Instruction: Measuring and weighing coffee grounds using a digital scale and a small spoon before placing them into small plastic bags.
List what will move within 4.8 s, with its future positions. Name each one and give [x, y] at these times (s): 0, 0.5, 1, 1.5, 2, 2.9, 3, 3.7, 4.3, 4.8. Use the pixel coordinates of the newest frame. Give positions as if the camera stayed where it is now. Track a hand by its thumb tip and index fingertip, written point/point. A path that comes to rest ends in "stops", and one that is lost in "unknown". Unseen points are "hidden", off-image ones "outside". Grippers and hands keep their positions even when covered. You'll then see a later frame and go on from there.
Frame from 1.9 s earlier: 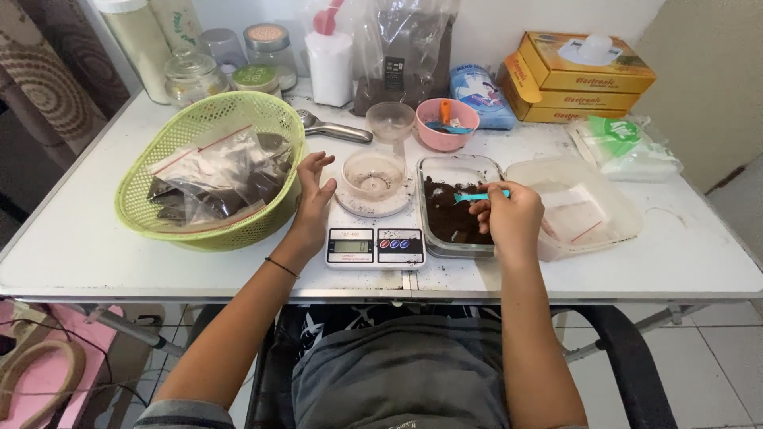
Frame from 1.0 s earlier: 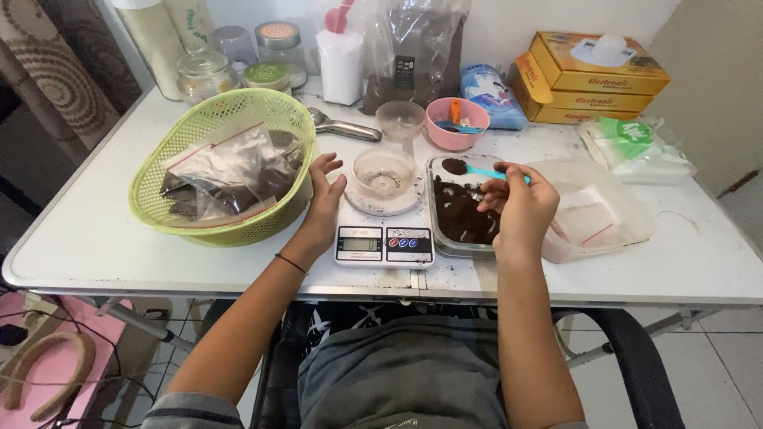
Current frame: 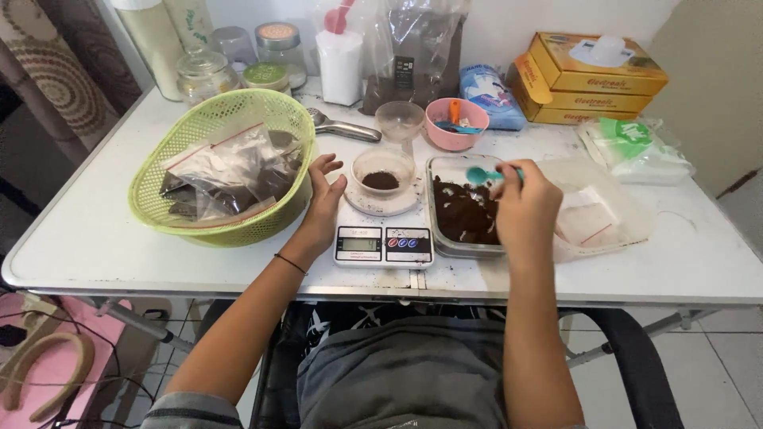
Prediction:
small teal plastic spoon: [494, 176] [480, 208] [501, 190] [455, 152] [470, 147] [481, 213] [483, 216] [499, 190] [499, 189] [467, 168]
right hand: [508, 166]/[497, 171] [491, 195]/[481, 197] [521, 181]/[508, 178] [483, 148]/[473, 145] [491, 148]/[472, 144] [492, 197]/[483, 203] [492, 198]/[484, 205] [527, 177]/[512, 178] [529, 176]/[513, 177] [498, 160]/[486, 159]

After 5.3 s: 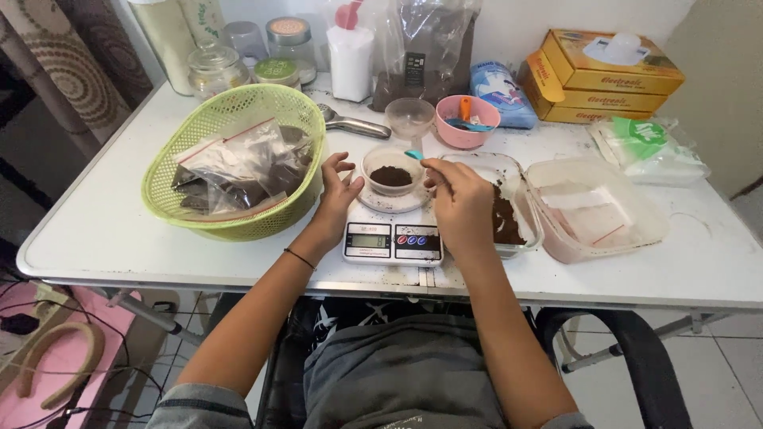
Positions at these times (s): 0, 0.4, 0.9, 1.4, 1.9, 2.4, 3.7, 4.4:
small teal plastic spoon: [423, 160] [493, 163] [506, 193] [498, 199] [489, 217] [507, 200] [480, 167] [417, 162]
right hand: [434, 166]/[423, 166] [507, 159]/[495, 159] [521, 178]/[510, 186] [514, 185]/[501, 191] [499, 194]/[490, 203] [528, 181]/[515, 188] [512, 158]/[498, 160] [429, 160]/[419, 160]

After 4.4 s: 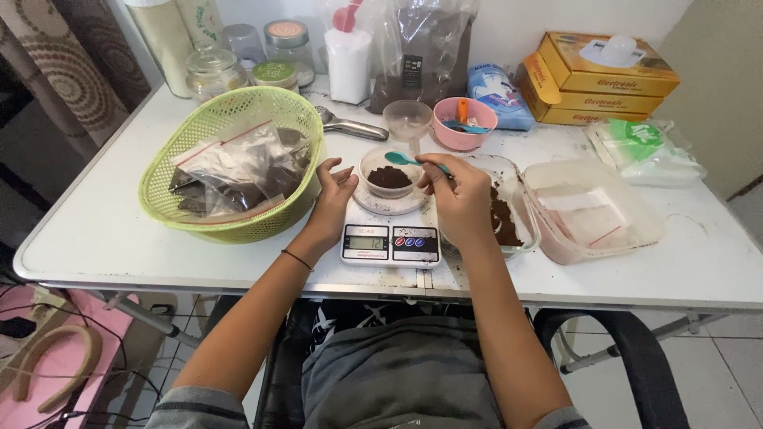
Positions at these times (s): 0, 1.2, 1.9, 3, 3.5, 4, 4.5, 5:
small teal plastic spoon: [414, 163] [423, 160] [419, 173] [425, 164] [419, 173] [411, 173] [438, 163] [441, 159]
left hand: [350, 175]/[336, 161] [355, 175]/[342, 160] [353, 173]/[360, 170] [352, 175]/[362, 172] [352, 176]/[363, 171] [353, 176]/[364, 171] [356, 174]/[355, 159] [350, 172]/[336, 155]
right hand: [425, 161]/[415, 161] [441, 159]/[433, 158] [428, 168]/[423, 167] [435, 160]/[426, 161] [432, 167]/[423, 164] [425, 172]/[417, 166] [452, 162]/[444, 157] [459, 158]/[452, 152]

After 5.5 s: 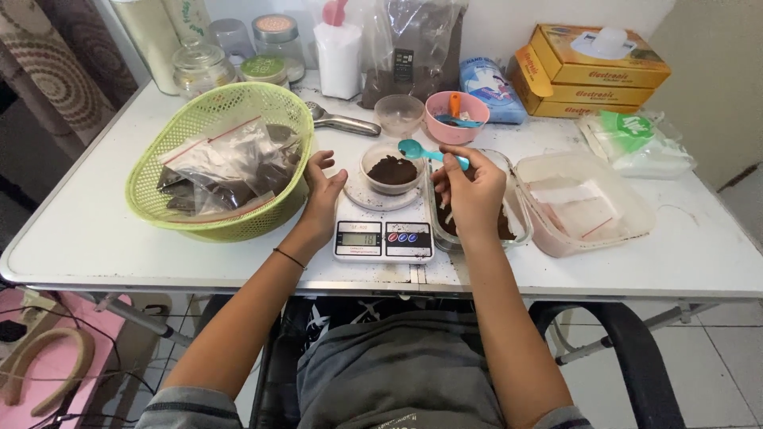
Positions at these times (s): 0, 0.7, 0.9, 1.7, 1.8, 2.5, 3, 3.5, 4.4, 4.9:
small teal plastic spoon: [430, 154] [424, 167] [415, 174] [414, 176] [414, 177] [423, 171] [426, 169] [439, 156] [504, 219] [484, 184]
right hand: [448, 156]/[442, 148] [437, 165]/[431, 159] [431, 169]/[423, 164] [430, 171]/[422, 166] [430, 171]/[422, 166] [443, 165]/[437, 160] [446, 164]/[440, 159] [469, 161]/[464, 154] [519, 208]/[511, 208] [494, 189]/[485, 182]

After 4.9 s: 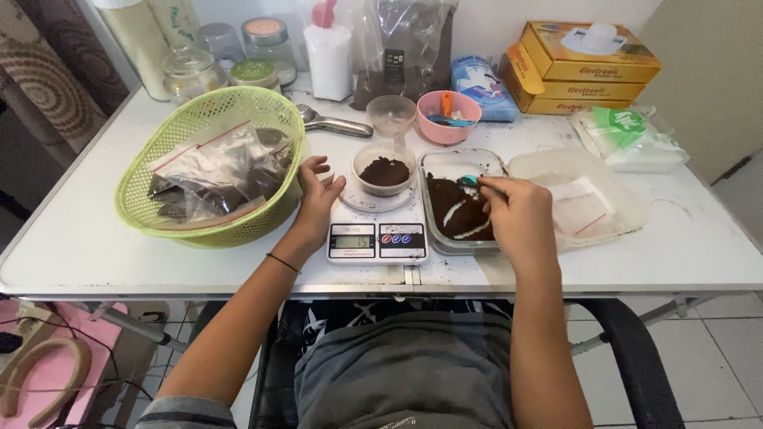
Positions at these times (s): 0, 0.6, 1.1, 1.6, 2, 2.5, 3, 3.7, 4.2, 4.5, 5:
small teal plastic spoon: [477, 184] [475, 222] [454, 237] stops
small clear zip bag: [579, 211] [579, 211] [579, 211] [579, 211] [562, 203] [581, 167] [437, 193] [375, 186] [377, 195] [386, 190] [380, 203]
left hand: [340, 176]/[321, 160] [339, 176]/[320, 160] [341, 179]/[320, 162] [338, 181]/[321, 160] [337, 179]/[319, 158] [360, 177]/[339, 167] [417, 222]/[430, 175] [386, 178]/[364, 144] [409, 195]/[394, 161] [417, 204]/[400, 157] [413, 209]/[404, 170]
right hand: [487, 188]/[478, 182] [487, 217]/[478, 215] [453, 259]/[452, 208] [541, 210]/[557, 194] [552, 224]/[555, 208] [606, 181]/[602, 177] [488, 179]/[481, 171] [396, 215]/[402, 178] [401, 197]/[414, 184] [421, 189]/[434, 170] [414, 195]/[416, 199]

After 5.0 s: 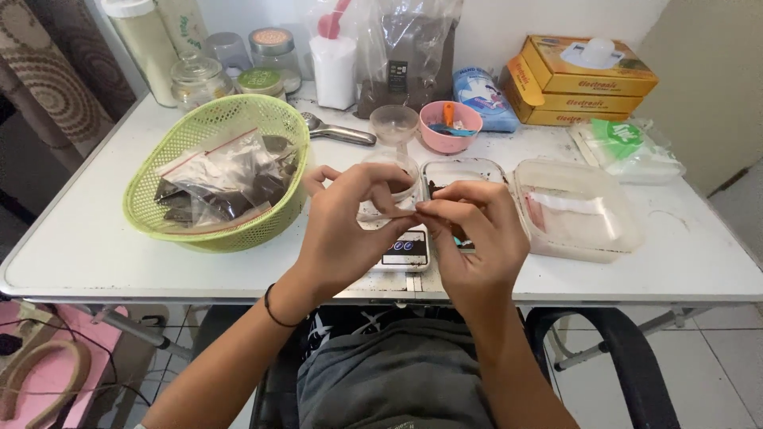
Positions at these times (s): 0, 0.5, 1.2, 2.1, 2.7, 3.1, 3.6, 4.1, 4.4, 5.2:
small clear zip bag: [396, 213] [410, 242] [418, 240] [439, 193] [429, 179] [426, 196] [439, 204] [440, 205] [446, 217] [411, 202]
left hand: [416, 218]/[408, 179] [433, 232]/[430, 201] [424, 210]/[418, 216] [409, 202]/[394, 218] [412, 210]/[403, 202] [406, 203]/[401, 205] [421, 215]/[419, 215] [424, 213]/[430, 201] [452, 265]/[469, 263] [343, 160]/[343, 135]
right hand: [418, 203]/[420, 208] [446, 202]/[442, 226] [437, 202]/[432, 218] [416, 216]/[409, 204] [425, 205]/[412, 199] [416, 219]/[415, 201] [426, 220]/[429, 204] [425, 213]/[431, 201] [445, 205]/[455, 165] [447, 200]/[430, 179]

